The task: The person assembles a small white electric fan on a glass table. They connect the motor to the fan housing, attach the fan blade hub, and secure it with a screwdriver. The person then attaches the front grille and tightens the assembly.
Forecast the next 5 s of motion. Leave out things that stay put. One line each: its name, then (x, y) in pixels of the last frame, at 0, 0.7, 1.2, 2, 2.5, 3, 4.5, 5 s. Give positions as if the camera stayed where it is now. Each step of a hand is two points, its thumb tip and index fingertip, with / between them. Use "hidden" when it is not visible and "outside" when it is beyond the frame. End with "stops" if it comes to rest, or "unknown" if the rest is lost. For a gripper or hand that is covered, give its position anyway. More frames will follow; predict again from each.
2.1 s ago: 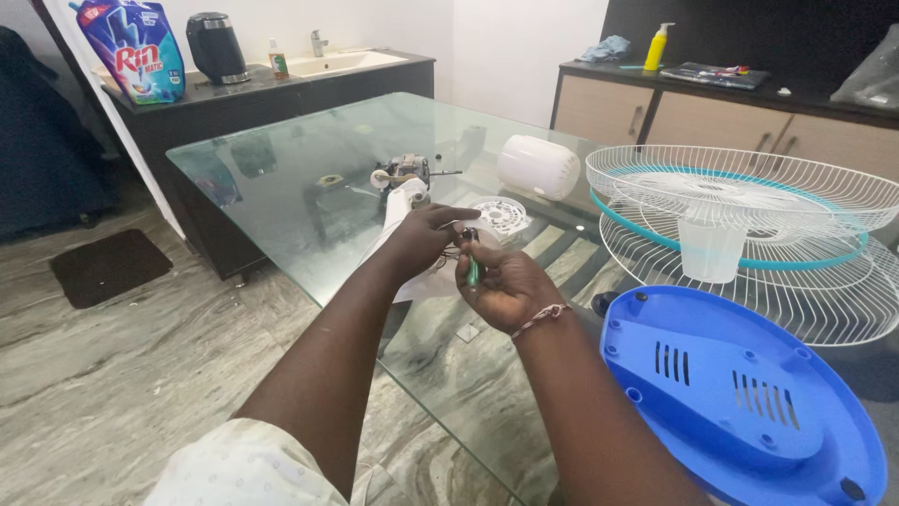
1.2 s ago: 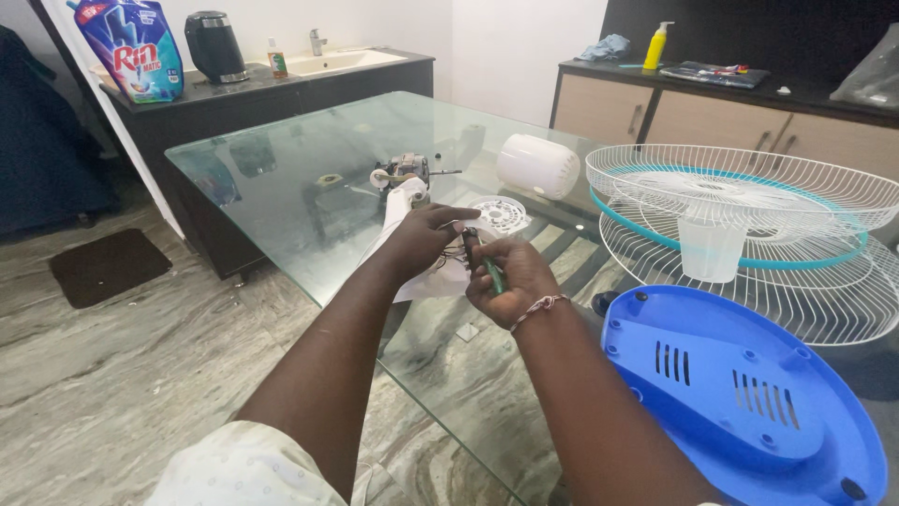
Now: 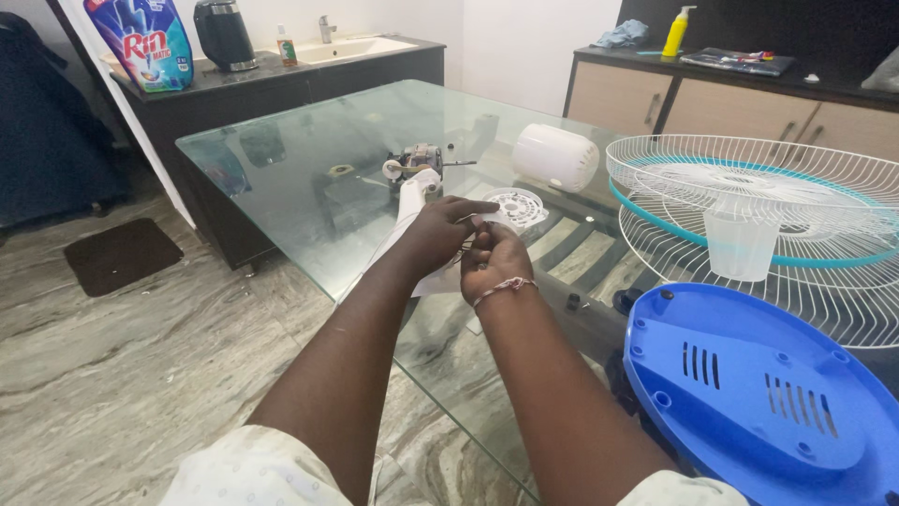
green-handled screwdriver: hidden hidden hidden hidden (534, 267) (579, 280) (557, 283) (558, 281)
left hand: (475, 224)/(496, 209) (478, 221)/(496, 209) (475, 224)/(495, 211) (477, 222)/(496, 209) (473, 225)/(488, 205) (476, 267)/(476, 251) (471, 238)/(468, 238) (452, 259)/(455, 262)
right hand: (493, 224)/(490, 222) (488, 219)/(493, 228) (497, 229)/(491, 228) (483, 217)/(491, 224) (496, 256)/(501, 260) (552, 289)/(559, 288) (541, 292)/(547, 292) (540, 295)/(544, 293)

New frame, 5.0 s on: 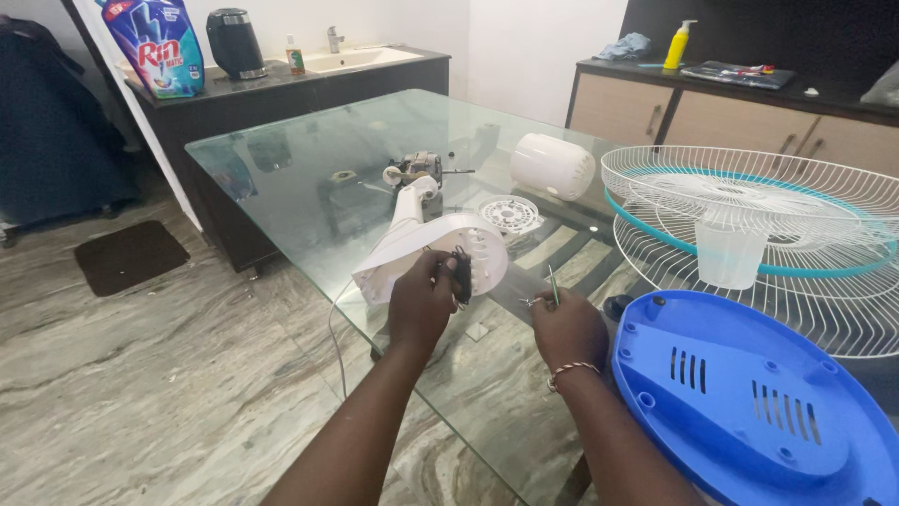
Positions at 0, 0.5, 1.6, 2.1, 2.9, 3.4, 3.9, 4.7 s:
white fan body with motor: (414, 229) (411, 230) (430, 228) (433, 217) (432, 203) (415, 191) (418, 188) (434, 205)
green-handled screwdriver: (555, 287) (551, 290) (515, 313) (516, 298) (516, 250) (511, 187) (523, 192) (506, 250)
left hand: (452, 263)/(455, 266) (440, 285)/(432, 268) (377, 238)/(371, 234) (377, 197)/(368, 200) (366, 184)/(357, 201) (346, 176)/(343, 189) (341, 176)/(343, 190) (367, 213)/(373, 233)
right hand: (537, 300)/(541, 298) (536, 299)/(544, 301) (508, 314)/(505, 297) (493, 280)/(506, 283) (474, 250)/(491, 247) (469, 186)/(490, 184) (487, 189)/(506, 179) (480, 241)/(499, 222)

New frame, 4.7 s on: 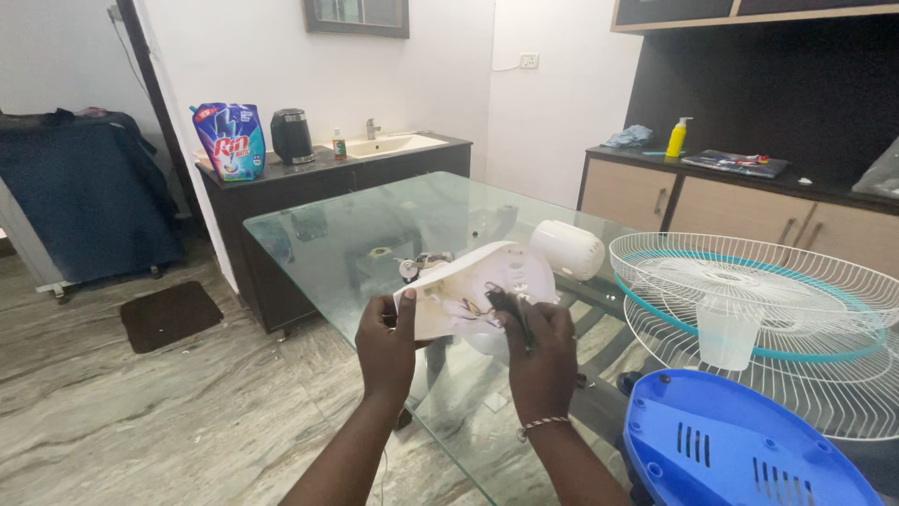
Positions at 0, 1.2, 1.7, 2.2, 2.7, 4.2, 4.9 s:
white fan body with motor: (464, 285) (431, 311) (424, 319) (424, 318) (425, 316) (429, 304) (424, 294)
green-handled screwdriver: (524, 325) (463, 358) (464, 380) (503, 357) (501, 367) (475, 375) (491, 367)
left hand: (408, 291)/(411, 307) (378, 340)/(382, 356) (365, 347)/(371, 360) (372, 345)/(374, 349) (372, 345)/(370, 357) (420, 334)/(376, 329) (442, 336)/(424, 321)
right hand: (502, 317)/(518, 301) (452, 354)/(459, 337) (462, 383)/(461, 365) (472, 364)/(497, 349) (489, 367)/(503, 350) (470, 382)/(473, 342) (490, 378)/(483, 363)

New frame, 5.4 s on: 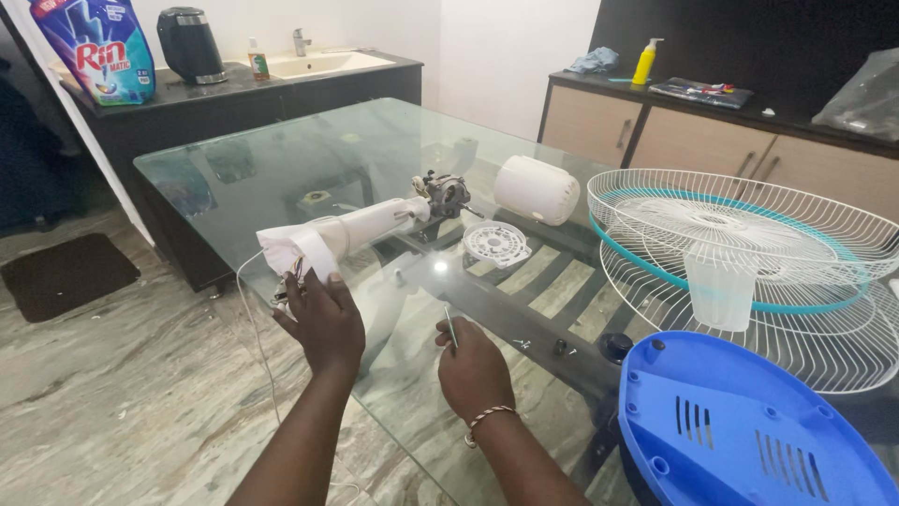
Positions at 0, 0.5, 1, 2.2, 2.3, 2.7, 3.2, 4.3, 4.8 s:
white fan body with motor: (354, 232) (356, 232) (358, 232) (360, 211) (357, 207) (354, 203) (349, 203) (331, 214) (357, 215)
green-handled screwdriver: (451, 330) (450, 331) (436, 330) (465, 229) (464, 220) (460, 208) (464, 200) (429, 188) (436, 210)
left hand: (335, 278)/(312, 269) (354, 287)/(314, 273) (350, 292)/(306, 274) (318, 269)/(296, 253) (310, 264)/(275, 251) (305, 262)/(261, 225) (302, 264)/(250, 227) (370, 258)/(345, 215) (421, 251)/(403, 227)
right hand: (452, 346)/(443, 331) (450, 344)/(442, 330) (442, 348)/(438, 334) (470, 239)/(469, 238) (470, 229)/(467, 225) (460, 220)/(464, 215) (460, 206)/(469, 210) (420, 194)/(441, 204) (426, 215)/(452, 228)

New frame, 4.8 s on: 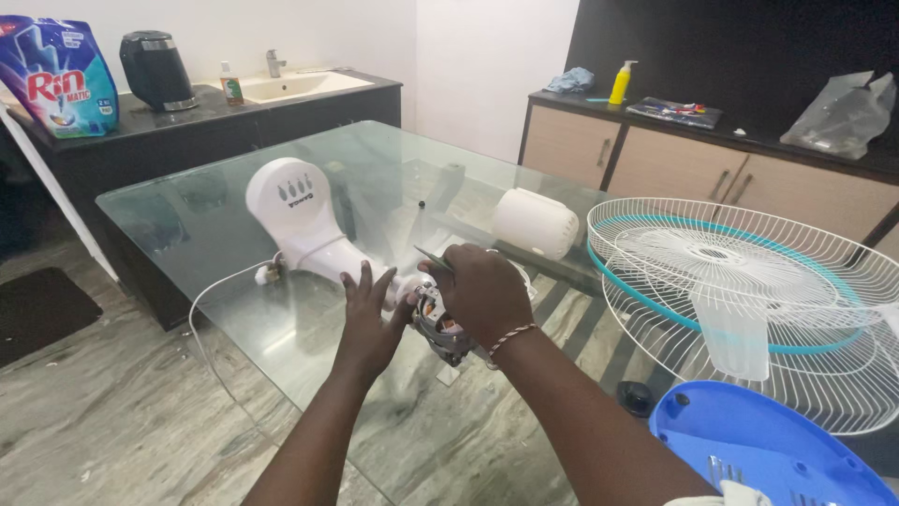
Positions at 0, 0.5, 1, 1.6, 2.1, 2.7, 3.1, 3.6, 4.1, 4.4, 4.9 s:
white fan body with motor: (344, 264) (369, 258) (369, 260) (378, 273) (403, 269) (412, 268) (409, 264) (410, 260) (414, 259) stops
green-handled screwdriver: (434, 260) (442, 280) (438, 278) (439, 293) (497, 296) (487, 356) (480, 351) (485, 385) stops
white perforated plastic disc: (524, 281) (524, 281) (524, 281) (524, 281) (524, 281) (524, 281) (524, 281) (498, 281) (502, 296) (508, 314) (501, 327)
left hand: (416, 299)/(393, 270) (415, 286)/(409, 273) (404, 270)/(409, 266) (405, 275)/(429, 298) (407, 269)/(450, 313) (417, 266)/(449, 316) (414, 264)/(456, 317) (413, 262)/(454, 313) (417, 256)/(453, 310) (415, 253)/(447, 298) (426, 252)/(459, 309)
right hand: (423, 266)/(452, 278) (417, 282)/(450, 302) (404, 276)/(434, 302) (409, 284)/(429, 295) (489, 303)/(492, 304) (474, 366)/(490, 359) (469, 356)/(487, 351) (491, 312)/(495, 299) (509, 325)/(503, 324) (512, 346)/(511, 344) (512, 337)/(508, 332)

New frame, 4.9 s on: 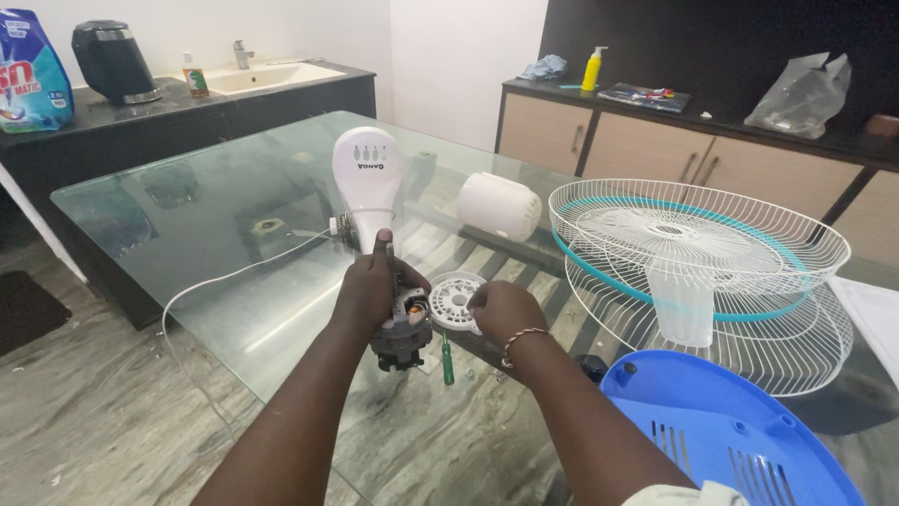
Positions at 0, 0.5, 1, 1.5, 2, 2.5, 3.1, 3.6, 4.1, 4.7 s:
right hand: (476, 312)/(473, 307) (465, 312)/(457, 303) (468, 311)/(460, 309) (470, 318)/(462, 312) (459, 328)/(458, 318) (466, 353)/(462, 344) (459, 274)/(452, 270) (449, 297)/(444, 293) (470, 295)/(465, 284) (474, 356)/(463, 345)

